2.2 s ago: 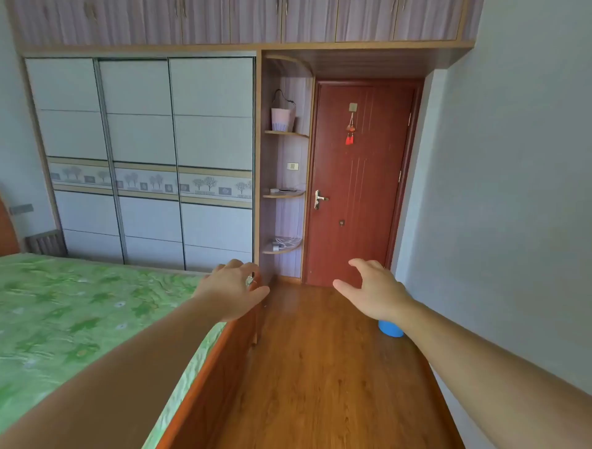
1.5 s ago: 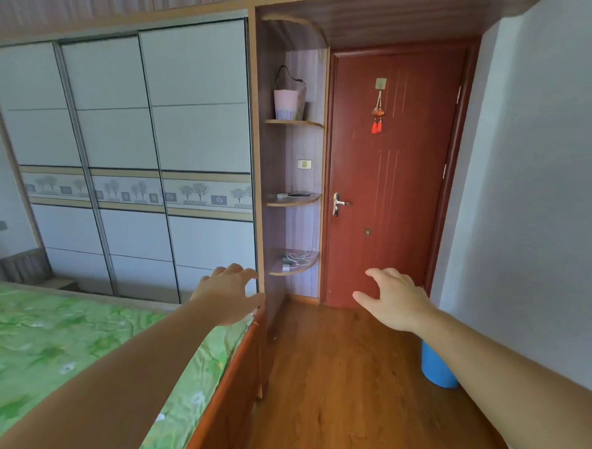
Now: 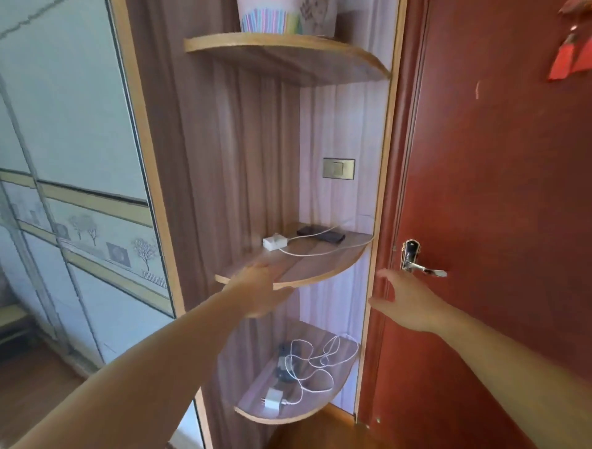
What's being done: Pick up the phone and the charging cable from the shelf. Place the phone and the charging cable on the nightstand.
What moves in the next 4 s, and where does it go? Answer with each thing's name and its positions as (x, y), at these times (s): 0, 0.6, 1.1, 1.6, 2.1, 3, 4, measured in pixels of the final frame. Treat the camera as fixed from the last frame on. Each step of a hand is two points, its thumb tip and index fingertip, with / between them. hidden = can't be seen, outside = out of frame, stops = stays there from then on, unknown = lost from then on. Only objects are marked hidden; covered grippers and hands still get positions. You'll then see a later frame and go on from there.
black smartphone: (321, 234) (321, 234) (321, 234) (321, 234) (321, 234) (313, 197) (183, 326)
white charger with cable: (277, 243) (277, 243) (278, 248) (278, 254) (283, 255) (270, 238) hidden
left hand: (290, 286)/(284, 271) (298, 234)/(286, 234) (290, 240)/(281, 235) (293, 237)/(293, 224) (293, 240)/(286, 245) (285, 216)/(277, 228) unknown
right hand: (368, 297)/(377, 270) (344, 233)/(343, 221) (301, 221)/(297, 215) (296, 234)/(299, 236) (306, 230)/(308, 231) (301, 196)/(306, 190) (125, 365)/(110, 299)

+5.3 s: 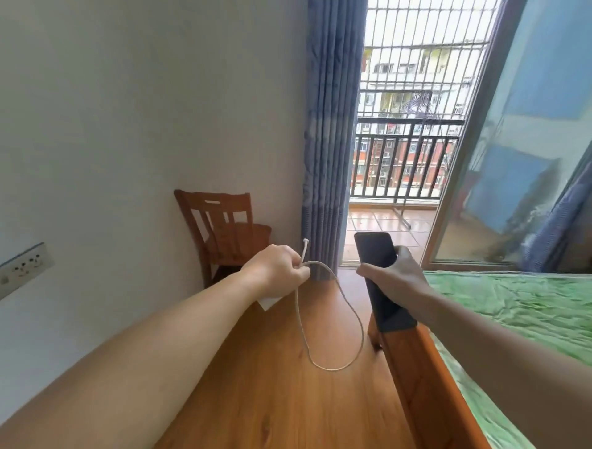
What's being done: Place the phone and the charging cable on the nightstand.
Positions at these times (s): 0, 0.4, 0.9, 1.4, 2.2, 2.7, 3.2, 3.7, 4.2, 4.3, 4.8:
black smartphone: (385, 280) (362, 212) (380, 187) (413, 162) (487, 174) (565, 171) outside outside outside outside outside
white charger with cable: (275, 298) (297, 218) (330, 178) (375, 163) (457, 165) (528, 165) outside outside outside outside outside
left hand: (308, 265)/(299, 282) (317, 200)/(311, 210) (346, 169)/(341, 174) (390, 155)/(386, 159) (468, 162)/(460, 161) (546, 162)/(536, 162) outside outside outside outside outside
right hand: (356, 268)/(379, 257) (347, 206)/(363, 206) (371, 180)/(381, 186) (408, 157)/(418, 163) (488, 171)/(501, 179) (563, 170)/(576, 179) outside outside outside outside outside

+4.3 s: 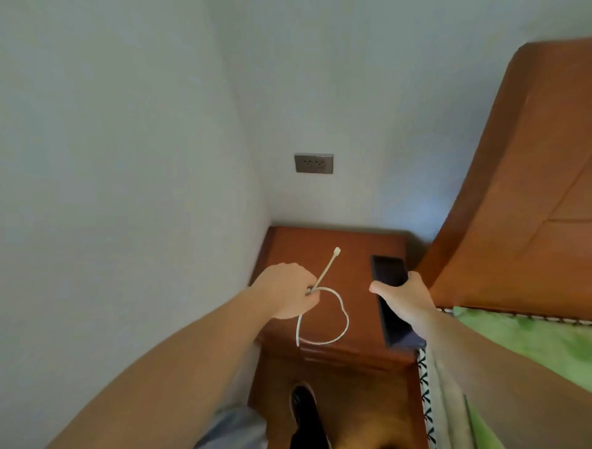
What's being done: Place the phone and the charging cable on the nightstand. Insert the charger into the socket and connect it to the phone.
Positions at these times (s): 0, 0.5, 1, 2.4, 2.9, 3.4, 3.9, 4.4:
black smartphone: (396, 302) (375, 283) (368, 282) (372, 287) stops
white charger with cable: (302, 313) (308, 260) (312, 269) (310, 247) (313, 245) (337, 239) (348, 208) (326, 190)
left hand: (319, 288)/(300, 299) (310, 250)/(305, 253) (315, 260)/(317, 260) (320, 261)/(330, 263) unknown
right hand: (369, 285)/(394, 279) (350, 263)/(380, 260) (349, 278)/(374, 262) (312, 238)/(304, 250) (312, 240)/(307, 250) (331, 229)/(328, 239) (329, 202)/(336, 200) (319, 184)/(319, 187)

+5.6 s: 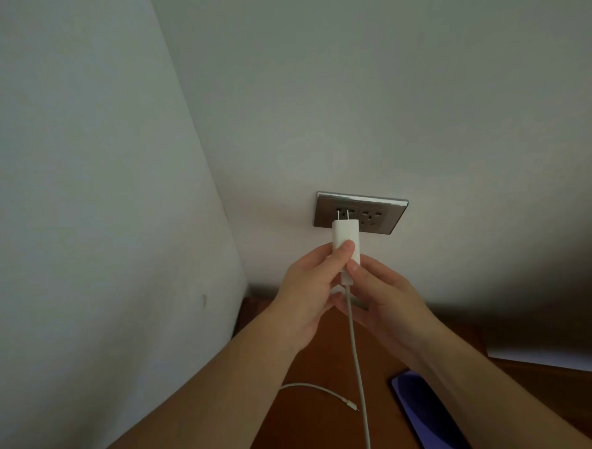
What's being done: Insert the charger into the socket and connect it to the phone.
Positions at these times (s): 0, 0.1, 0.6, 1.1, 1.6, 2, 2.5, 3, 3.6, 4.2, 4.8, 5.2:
black smartphone: (427, 415) (427, 415) (427, 415) (427, 415) (427, 415) (427, 415) (427, 415) (427, 415) (427, 415) (428, 419) (441, 423) (440, 418)
white charger with cable: (346, 243) (347, 242) (347, 239) (348, 230) (351, 213) (348, 213) (343, 209) (339, 208) (360, 260) outside (296, 446) (295, 448)
left hand: (351, 245)/(351, 244) (353, 244)/(349, 243) (344, 249)/(352, 255) (343, 232)/(352, 241) (356, 209)/(356, 231) (350, 210)/(360, 234) (306, 361)/(312, 363) outside outside outside outside outside
right hand: (348, 262)/(333, 252) (349, 261)/(332, 253) (349, 257)/(326, 262) (351, 245)/(328, 256) (350, 216)/(333, 248) (344, 218)/(327, 239) (353, 400)/(356, 401) (394, 419)/(402, 431) outside outside/(447, 419) (441, 402)/(414, 409) (423, 412)/(413, 415)

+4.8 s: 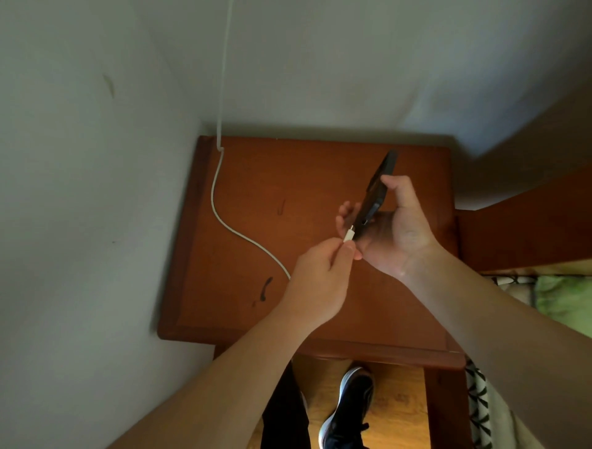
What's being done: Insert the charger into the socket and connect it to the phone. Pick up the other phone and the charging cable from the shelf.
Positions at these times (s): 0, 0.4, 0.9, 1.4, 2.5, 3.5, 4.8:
black smartphone: (374, 196) (372, 189) (375, 188) (382, 207) (417, 236) hidden hidden
white charger with cable: (216, 208) (216, 211) (218, 215) (221, 217) outside hidden hidden
left hand: (346, 242)/(363, 258) (357, 247)/(360, 264) (352, 250)/(363, 259) (361, 274)/(347, 255) (355, 187)/(361, 168) unknown
right hand: (375, 175)/(353, 197) (356, 187)/(351, 201) (353, 194)/(356, 199) (350, 223)/(387, 214) (401, 171)/(429, 130) unknown

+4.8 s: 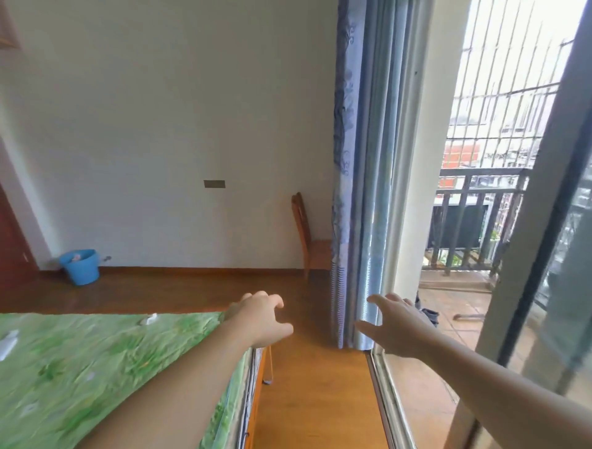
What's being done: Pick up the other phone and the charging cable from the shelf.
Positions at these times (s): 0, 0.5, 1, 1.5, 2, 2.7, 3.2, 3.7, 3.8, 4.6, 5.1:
left hand: (289, 324)/(284, 303) (287, 266)/(281, 259) (261, 225)/(257, 222) (251, 206)/(246, 204) (233, 193)/(228, 192) (165, 196)/(158, 196) (112, 192)/(105, 192) (34, 211)/(25, 212) (15, 212)/(5, 213) outside outside
right hand: (352, 318)/(365, 295) (340, 265)/(344, 249) (294, 222)/(297, 215) (275, 198)/(275, 194) (253, 186)/(250, 182) (176, 189)/(171, 186) (126, 186)/(120, 185) (53, 201)/(44, 200) (37, 202)/(29, 202) outside outside

